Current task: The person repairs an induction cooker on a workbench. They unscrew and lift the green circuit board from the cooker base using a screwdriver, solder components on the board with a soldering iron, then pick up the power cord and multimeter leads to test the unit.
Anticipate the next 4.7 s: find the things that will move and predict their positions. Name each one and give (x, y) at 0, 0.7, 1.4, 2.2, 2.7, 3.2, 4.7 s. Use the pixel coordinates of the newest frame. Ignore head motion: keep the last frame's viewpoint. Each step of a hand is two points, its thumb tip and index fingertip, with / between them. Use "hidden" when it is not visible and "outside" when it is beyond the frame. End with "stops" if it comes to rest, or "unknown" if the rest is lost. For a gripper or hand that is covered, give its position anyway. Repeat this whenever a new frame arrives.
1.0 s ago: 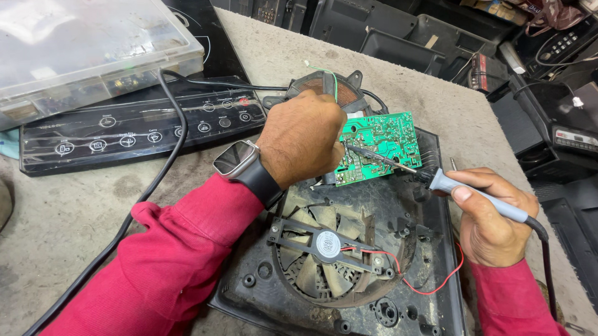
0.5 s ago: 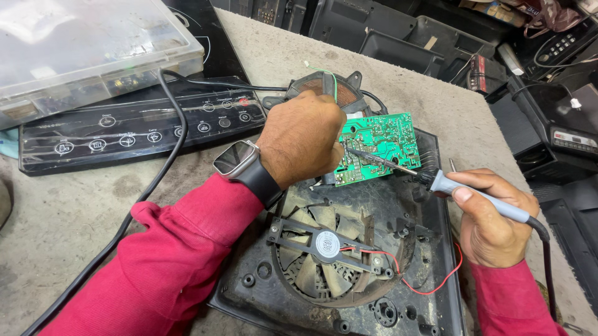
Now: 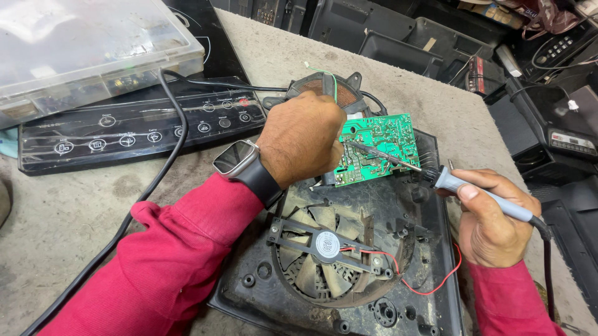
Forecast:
soldering iron with grey-blue handle: (449, 182) (445, 182) (442, 183) (442, 183) (443, 183) (447, 181) (463, 178)
left hand: (329, 144)/(324, 135) (330, 144)/(326, 135) (330, 144)/(330, 134) (334, 136)/(338, 126) (320, 124)/(321, 117) stops
right hand: (466, 192)/(455, 181) (460, 190)/(450, 180) (455, 192)/(448, 182) (454, 192)/(447, 182) (458, 191)/(450, 181) (465, 190)/(455, 180) (489, 188)/(474, 178)

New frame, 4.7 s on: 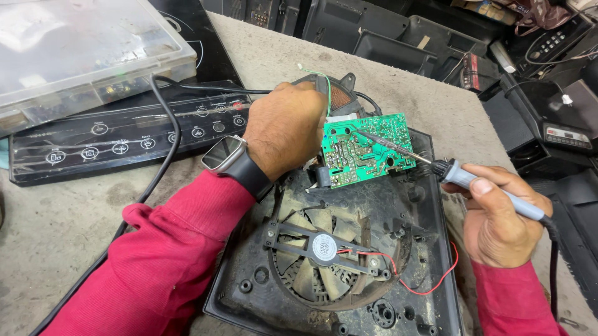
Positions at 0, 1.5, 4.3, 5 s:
left hand: (314, 125)/(313, 116) (267, 100)/(250, 13) outside outside
right hand: (484, 185)/(468, 176) (476, 188)/(465, 178) (453, 283)/(446, 285) (533, 286)/(529, 274)

